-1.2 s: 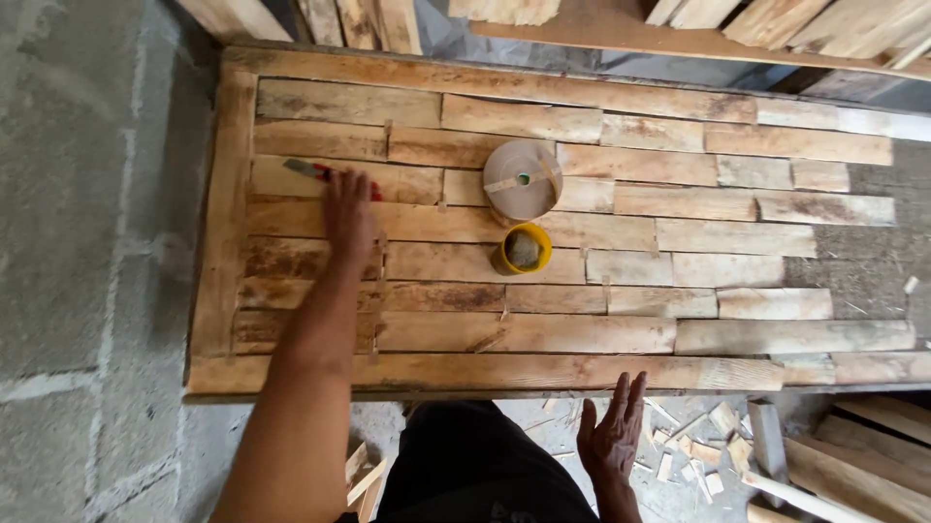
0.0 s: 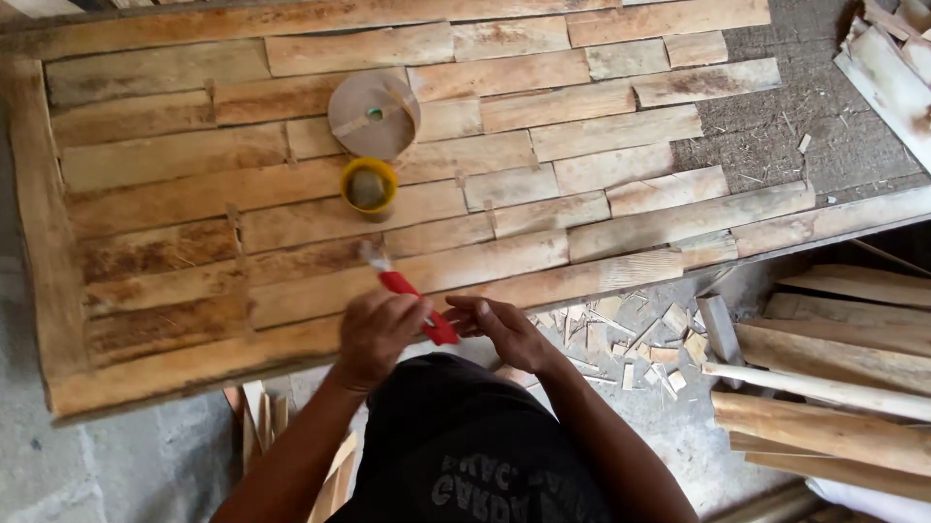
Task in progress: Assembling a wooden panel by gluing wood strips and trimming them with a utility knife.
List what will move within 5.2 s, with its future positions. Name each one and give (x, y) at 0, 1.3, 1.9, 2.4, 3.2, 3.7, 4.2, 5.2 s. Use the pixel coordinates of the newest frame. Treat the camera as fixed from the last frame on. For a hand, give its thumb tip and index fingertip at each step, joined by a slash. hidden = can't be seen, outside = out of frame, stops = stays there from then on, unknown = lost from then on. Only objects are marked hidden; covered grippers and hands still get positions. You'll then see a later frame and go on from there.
red utility knife: (409, 298) (635, 197) (599, 182) (597, 173) hidden hidden hidden (568, 213)
left hand: (416, 324)/(425, 299) (573, 219)/(521, 208) (569, 217)/(525, 214) (565, 218)/(527, 215) (556, 225)/(520, 222) (560, 225)/(518, 224) (560, 227)/(516, 226) (556, 233)/(516, 231)
right hand: (477, 309)/(453, 300) (640, 204)/(644, 201) (612, 200)/(610, 170) (608, 185)/(603, 159) (584, 218)/(545, 207) (583, 218)/(545, 209) (587, 220)/(546, 212) (596, 204)/(562, 207)

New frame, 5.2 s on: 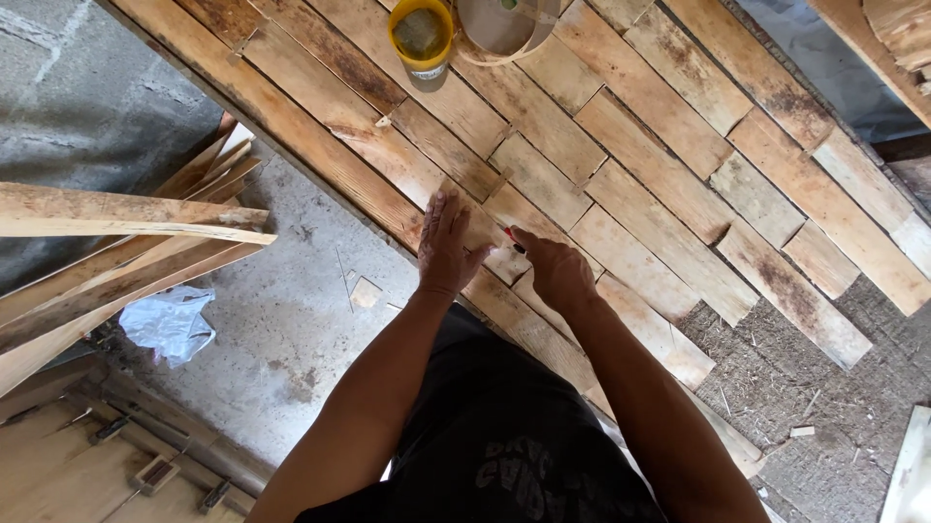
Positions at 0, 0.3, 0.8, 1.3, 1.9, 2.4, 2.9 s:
red utility knife: (518, 244) (523, 244) (521, 248) (535, 258) (549, 273) (566, 284) (573, 268)
right hand: (540, 259)/(513, 228) (550, 265)/(520, 232) (547, 266)/(518, 235) (557, 279)/(531, 248) (567, 285)/(544, 261) (597, 308)/(561, 276) (559, 286)/(584, 246)

